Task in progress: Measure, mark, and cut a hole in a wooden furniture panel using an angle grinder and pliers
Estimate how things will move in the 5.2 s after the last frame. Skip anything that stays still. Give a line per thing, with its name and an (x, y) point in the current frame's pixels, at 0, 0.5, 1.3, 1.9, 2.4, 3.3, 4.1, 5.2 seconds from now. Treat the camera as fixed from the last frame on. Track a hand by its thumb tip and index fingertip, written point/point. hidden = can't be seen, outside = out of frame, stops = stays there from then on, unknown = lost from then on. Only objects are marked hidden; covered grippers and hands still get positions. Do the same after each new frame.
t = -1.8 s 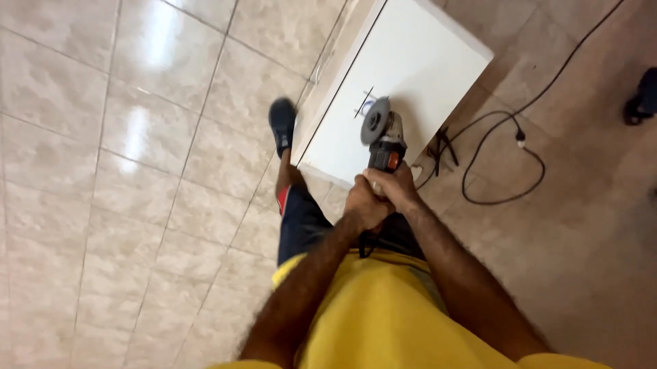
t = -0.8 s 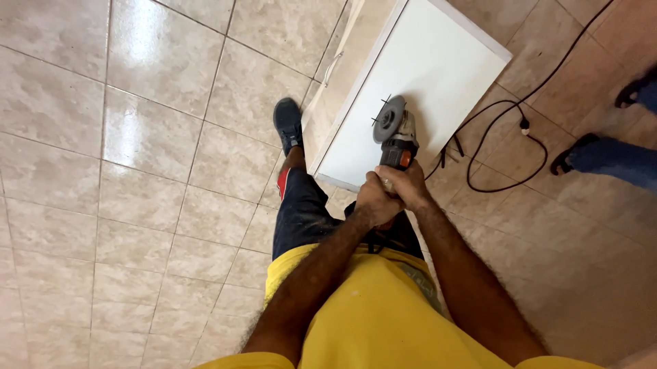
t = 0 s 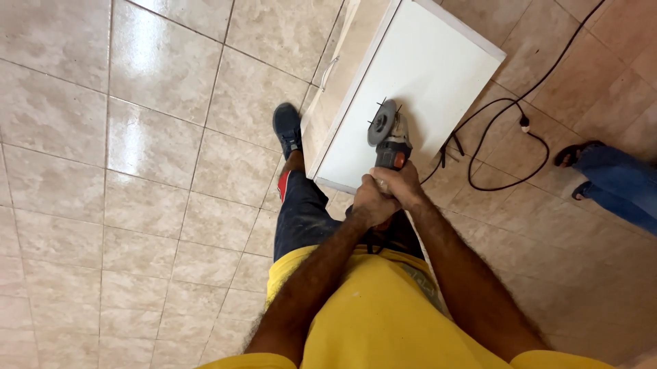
angle grinder: (391, 150) (391, 150) (400, 140) (433, 156) (431, 153) (420, 149) (415, 156) (469, 167)
left hand: (400, 202)/(375, 186) (399, 203)/(374, 188) (404, 199)/(382, 178) (433, 209)/(406, 188) (431, 208)/(403, 189) (422, 205)/(397, 184) (421, 213)/(394, 190) (447, 227)/(425, 199)
right hand: (370, 174)/(382, 172) (369, 175)/(382, 171) (375, 164)/(388, 161) (404, 172)/(417, 165) (400, 173)/(409, 168) (392, 170)/(400, 168) (387, 177)/(396, 174) (454, 183)/(444, 168)

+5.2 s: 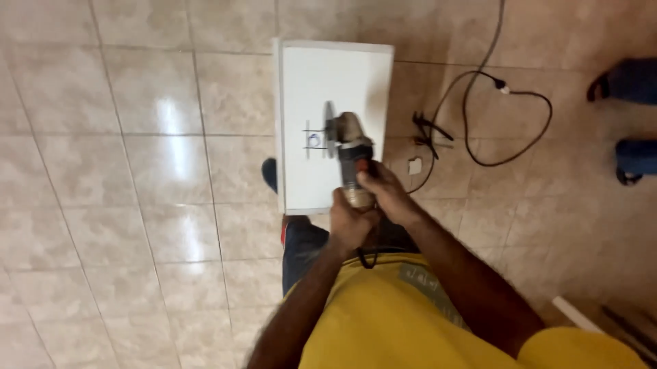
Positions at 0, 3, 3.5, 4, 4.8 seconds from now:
angle grinder: (354, 156) hidden (214, 210) stops
black tongue-and-groove pliers: (427, 128) (418, 143) (429, 154) (349, 146) (440, 210)
left hand: (376, 214)/(354, 196) (289, 160)/(280, 150) (299, 178)/(270, 176) (300, 184)/(272, 182) (297, 189)/(278, 188)
right hand: (351, 174)/(352, 164) (427, 158)/(435, 146) (413, 183)/(409, 178) (357, 190)/(356, 190) (369, 232)/(370, 229)

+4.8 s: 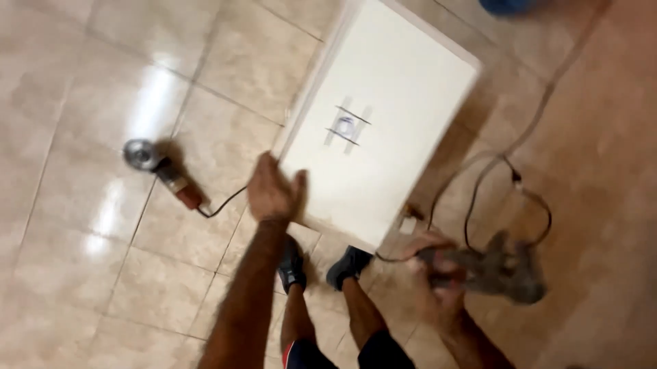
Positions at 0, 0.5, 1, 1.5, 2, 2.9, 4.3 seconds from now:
black tongue-and-groove pliers: (488, 271) (375, 342) (340, 365) (430, 298) (435, 269) (439, 235) (401, 150)
orange and black screwdriver: (414, 212) (414, 212) (382, 216) (354, 304) (283, 320) (313, 151) hidden
left hand: (302, 170)/(275, 159) (398, 247)/(401, 229) (386, 232)/(389, 226) (403, 311)/(398, 295) (299, 318)/(309, 338) (361, 121)/(348, 130) (393, 125)/(378, 135)

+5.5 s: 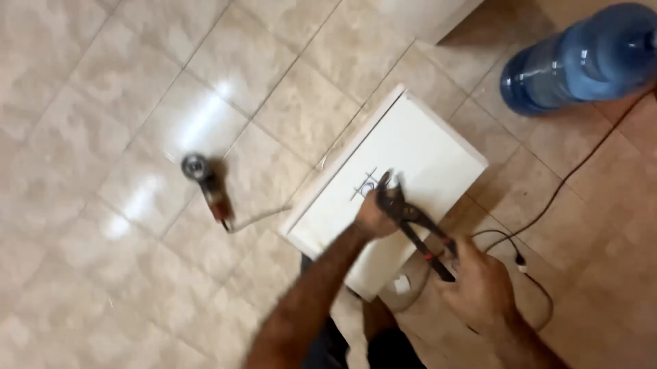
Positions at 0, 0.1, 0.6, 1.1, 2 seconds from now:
black tongue-and-groove pliers: (413, 222) (519, 269) (438, 236) (442, 227) (417, 147)
orange and black screwdriver: hidden (393, 186) (370, 217) (400, 170) (352, 199)
left hand: (402, 197)/(393, 200) (402, 188)/(397, 190) (395, 204)/(380, 204) (418, 170)/(405, 174) (351, 221)/(347, 220)
right hand: (432, 256)/(442, 242) (435, 246)/(453, 243) (437, 281)/(447, 271) (427, 268)/(437, 259) (403, 184)/(413, 181)

